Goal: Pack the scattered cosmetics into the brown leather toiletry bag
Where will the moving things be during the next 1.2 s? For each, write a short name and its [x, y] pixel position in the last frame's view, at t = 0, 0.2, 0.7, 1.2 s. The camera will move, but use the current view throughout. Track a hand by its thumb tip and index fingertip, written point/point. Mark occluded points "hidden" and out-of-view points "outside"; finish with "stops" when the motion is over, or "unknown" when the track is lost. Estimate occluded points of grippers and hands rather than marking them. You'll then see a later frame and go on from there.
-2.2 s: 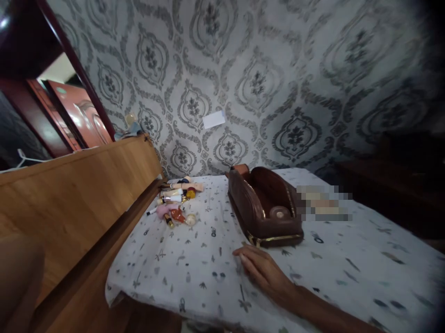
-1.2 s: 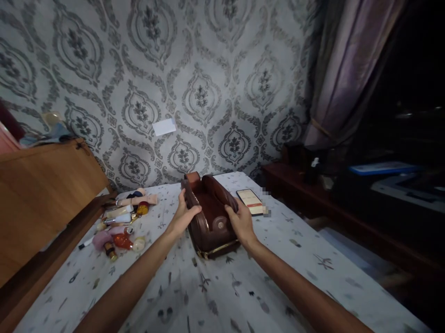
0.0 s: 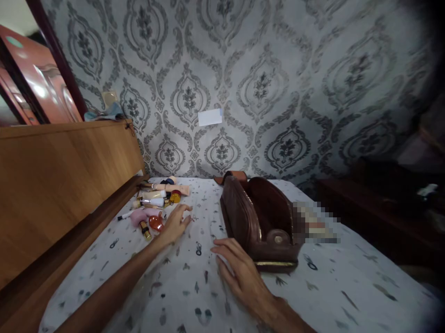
left hand: [188, 216]/[192, 212] [182, 200]/[186, 197] [182, 192]/[183, 187] [185, 187]/[185, 181]
right hand: [220, 257]/[208, 252] [205, 261]/[194, 257] [210, 257]/[199, 255] [207, 254]/[200, 255]

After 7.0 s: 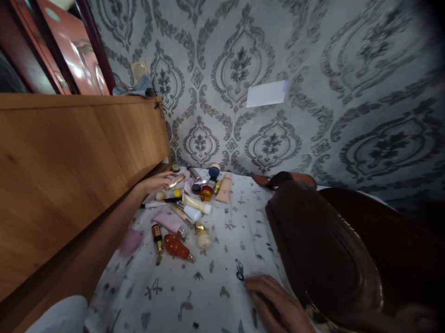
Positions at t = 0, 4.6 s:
square gold compact with silver glitter lid: [175, 180] [213, 266]

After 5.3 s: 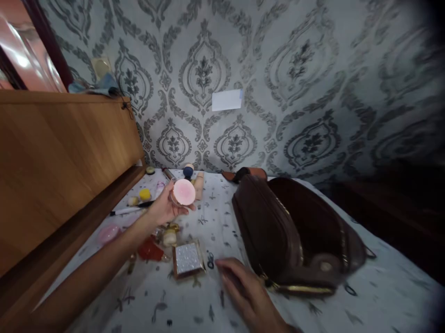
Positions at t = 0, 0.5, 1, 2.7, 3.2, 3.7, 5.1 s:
round pink powder jar: [184, 192] [234, 255] [261, 273] hidden hidden [275, 213] [275, 213]
left hand: [172, 179]/[190, 190] [235, 243]/[244, 246] [287, 313]/[272, 249] [296, 272]/[315, 259] [292, 272]/[311, 257] [292, 269]/[309, 257] [162, 195]/[167, 191]
right hand: [225, 277]/[215, 266] [248, 299]/[250, 249] outside/[281, 274] unknown

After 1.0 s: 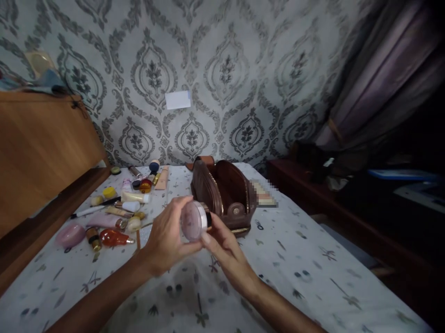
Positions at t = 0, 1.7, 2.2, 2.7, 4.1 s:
round pink powder jar: [195, 220] hidden hidden [216, 185] [216, 185]
left hand: [202, 233]/[192, 197] [217, 215]/[227, 204] [216, 216]/[225, 203] [216, 214]/[225, 204] [126, 187]/[132, 183]

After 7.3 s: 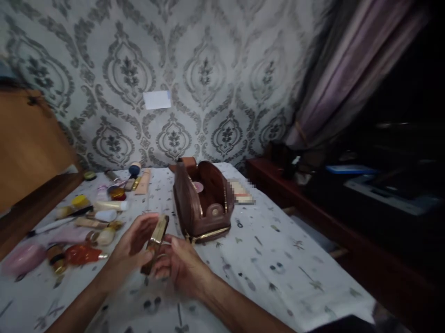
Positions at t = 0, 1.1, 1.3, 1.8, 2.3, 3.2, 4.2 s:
square gold compact with silver glitter lid: [155, 244] [198, 240] [202, 243] [217, 261] [227, 263] [223, 257] [245, 237]
left hand: [154, 249]/[157, 216] [192, 266]/[176, 212] [193, 261]/[181, 213] [204, 276]/[201, 228] [224, 287]/[223, 234] [214, 278]/[211, 226] [215, 272]/[202, 226]
right hand: [174, 239]/[156, 240] [205, 249]/[195, 232] [211, 252]/[199, 234] [234, 248]/[220, 266] [240, 276]/[221, 237] [244, 256]/[216, 255] [264, 234]/[228, 233]

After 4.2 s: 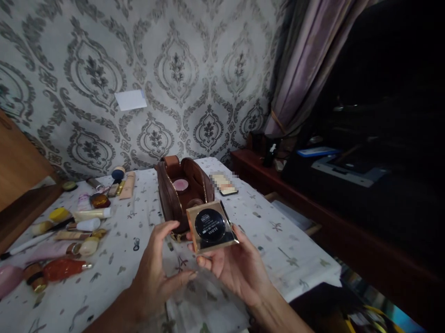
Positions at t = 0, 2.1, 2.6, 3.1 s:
square gold compact with silver glitter lid: [211, 228] hidden hidden [182, 197]
left hand: [191, 265]/[176, 223] [193, 276]/[195, 264] stops
right hand: [230, 222]/[198, 226] [179, 197]/[183, 195] unknown

